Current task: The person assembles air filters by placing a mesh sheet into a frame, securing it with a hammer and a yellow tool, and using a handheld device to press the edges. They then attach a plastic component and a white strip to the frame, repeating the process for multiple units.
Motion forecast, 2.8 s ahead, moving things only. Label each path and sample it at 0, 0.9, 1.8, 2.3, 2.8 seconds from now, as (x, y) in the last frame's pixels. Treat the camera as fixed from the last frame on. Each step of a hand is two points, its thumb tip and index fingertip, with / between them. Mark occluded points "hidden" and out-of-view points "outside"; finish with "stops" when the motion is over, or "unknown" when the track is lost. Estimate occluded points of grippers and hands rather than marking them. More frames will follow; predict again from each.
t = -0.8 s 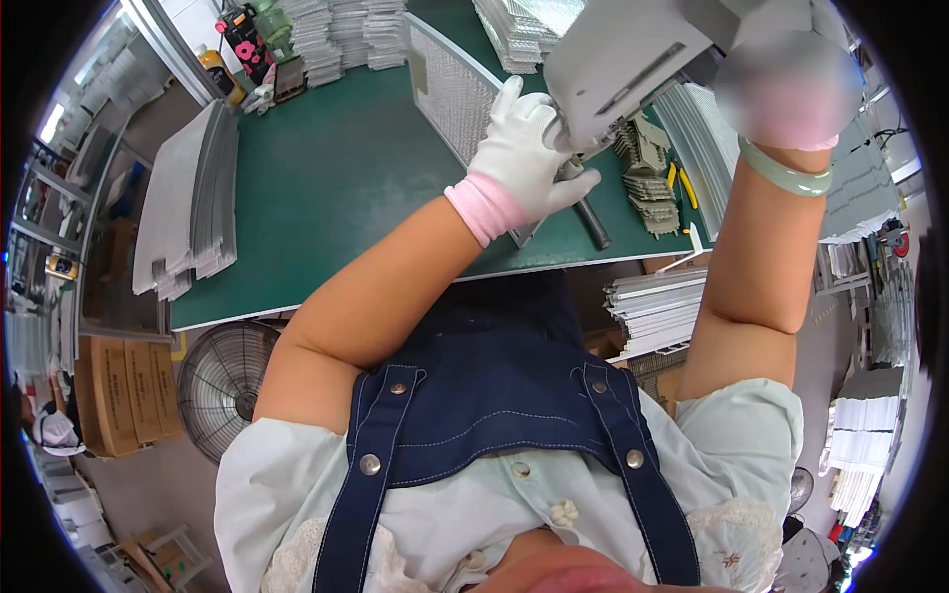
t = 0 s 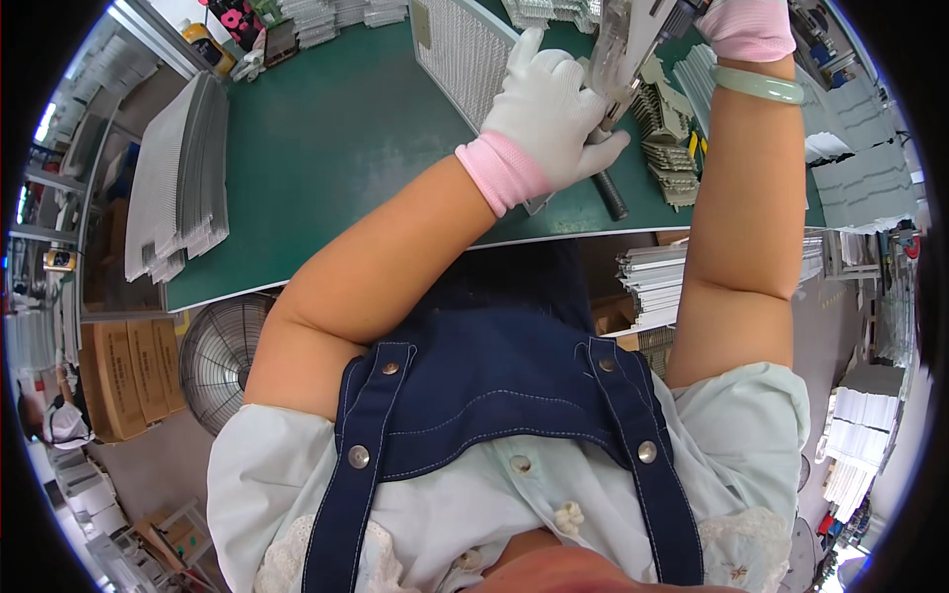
metal-framed mesh air filter: (472, 74) (471, 67) (494, 137) (594, 298) (616, 306)
orange and black power drill: (684, 13) (706, 3) hidden (728, 83) (716, 89)
left hand: (617, 141)/(593, 109) (599, 147)/(604, 103) (429, 56)/(403, 9) (518, 293)/(517, 278) (539, 297)/(547, 282)

